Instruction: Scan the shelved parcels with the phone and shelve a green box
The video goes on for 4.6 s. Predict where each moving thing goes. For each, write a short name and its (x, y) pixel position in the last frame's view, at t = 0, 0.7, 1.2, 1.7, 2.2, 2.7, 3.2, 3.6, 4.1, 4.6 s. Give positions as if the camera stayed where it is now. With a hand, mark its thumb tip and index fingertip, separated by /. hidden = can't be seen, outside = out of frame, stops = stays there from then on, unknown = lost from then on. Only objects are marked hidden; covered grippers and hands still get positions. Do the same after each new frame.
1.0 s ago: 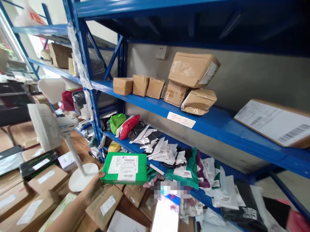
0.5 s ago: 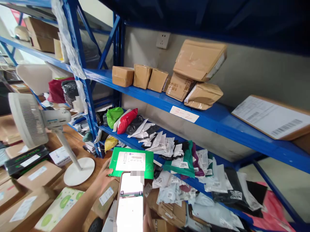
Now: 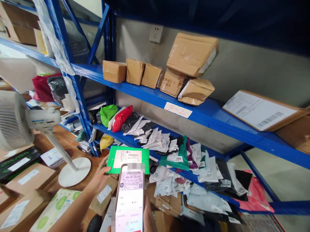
green box with white label: (128, 160) (128, 159) (126, 161) (128, 162) (129, 163) (129, 165) stops
smartphone: (130, 201) (131, 202) (136, 204) (142, 202) (152, 205) (160, 207) (159, 209) (159, 211) stops
left hand: (110, 165)/(111, 155) (111, 165)/(111, 156) (108, 167)/(110, 157) (109, 168)/(111, 159) (109, 169)/(112, 156) (107, 170)/(112, 156) (106, 172)/(112, 158) stops
right hand: (142, 201)/(135, 183) (146, 207)/(137, 183) (133, 231)/(146, 184) (140, 230)/(150, 184) (152, 227)/(161, 189) (162, 228)/(169, 191) (161, 231)/(170, 193) (161, 231)/(169, 194) outside/(170, 195) outside/(169, 196)

